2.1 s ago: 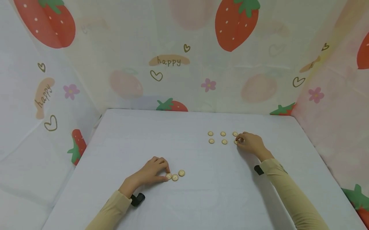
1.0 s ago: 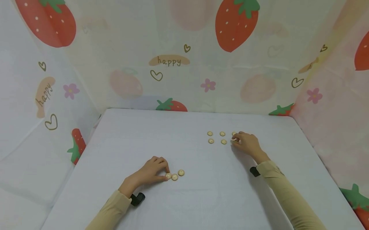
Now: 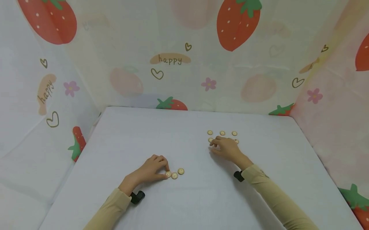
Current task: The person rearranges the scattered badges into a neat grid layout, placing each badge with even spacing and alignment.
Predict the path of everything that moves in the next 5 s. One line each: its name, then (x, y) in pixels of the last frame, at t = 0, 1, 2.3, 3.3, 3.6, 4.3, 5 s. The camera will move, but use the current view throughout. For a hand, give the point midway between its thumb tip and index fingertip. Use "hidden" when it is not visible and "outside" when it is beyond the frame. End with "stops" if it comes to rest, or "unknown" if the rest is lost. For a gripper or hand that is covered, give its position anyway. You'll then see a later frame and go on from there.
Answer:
round cream badge: (181, 171) (181, 171) (181, 172) (187, 169) (192, 168) (203, 163) (214, 160)
right hand: (208, 146) (187, 161) (179, 169) (185, 166) (189, 164) (200, 159) (211, 156)

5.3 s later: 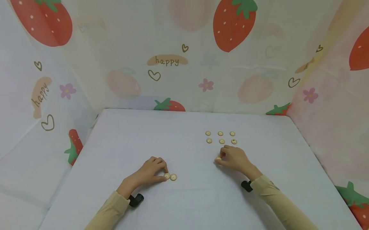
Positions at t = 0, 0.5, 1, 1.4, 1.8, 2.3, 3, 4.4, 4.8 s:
round cream badge: (219, 159) (229, 155) (234, 152) stops
right hand: (215, 157) (224, 154) (230, 150) (231, 149) (232, 149) (232, 148) (231, 149) (230, 148) (229, 147)

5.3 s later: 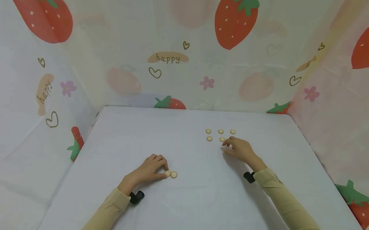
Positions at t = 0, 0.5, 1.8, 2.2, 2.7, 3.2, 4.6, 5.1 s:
round cream badge: (174, 174) (174, 174) (174, 174) (173, 174) (174, 174) (176, 174) (199, 157) (209, 153)
right hand: (219, 146) (204, 150) (177, 167) (173, 171) (173, 171) (175, 171) (197, 155) (206, 151)

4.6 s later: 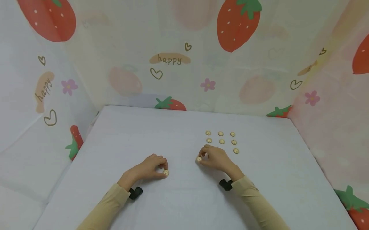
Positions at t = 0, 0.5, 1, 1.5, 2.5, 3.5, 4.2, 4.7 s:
round cream badge: (199, 159) (209, 155) (217, 152) (222, 151) stops
round cream badge: (166, 172) (166, 172) (166, 172) (166, 172) (166, 173) (178, 167) (189, 161) (200, 156)
left hand: (166, 169) (166, 169) (166, 170) (166, 170) (166, 170) (177, 165) (188, 158) (197, 153)
right hand: (197, 157) (206, 152) (214, 150) (218, 149) stops

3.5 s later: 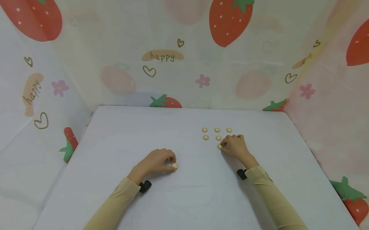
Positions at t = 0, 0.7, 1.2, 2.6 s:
round cream badge: (175, 165) (186, 159) (197, 153) (206, 146)
left hand: (173, 163) (184, 156) (194, 151) (203, 143)

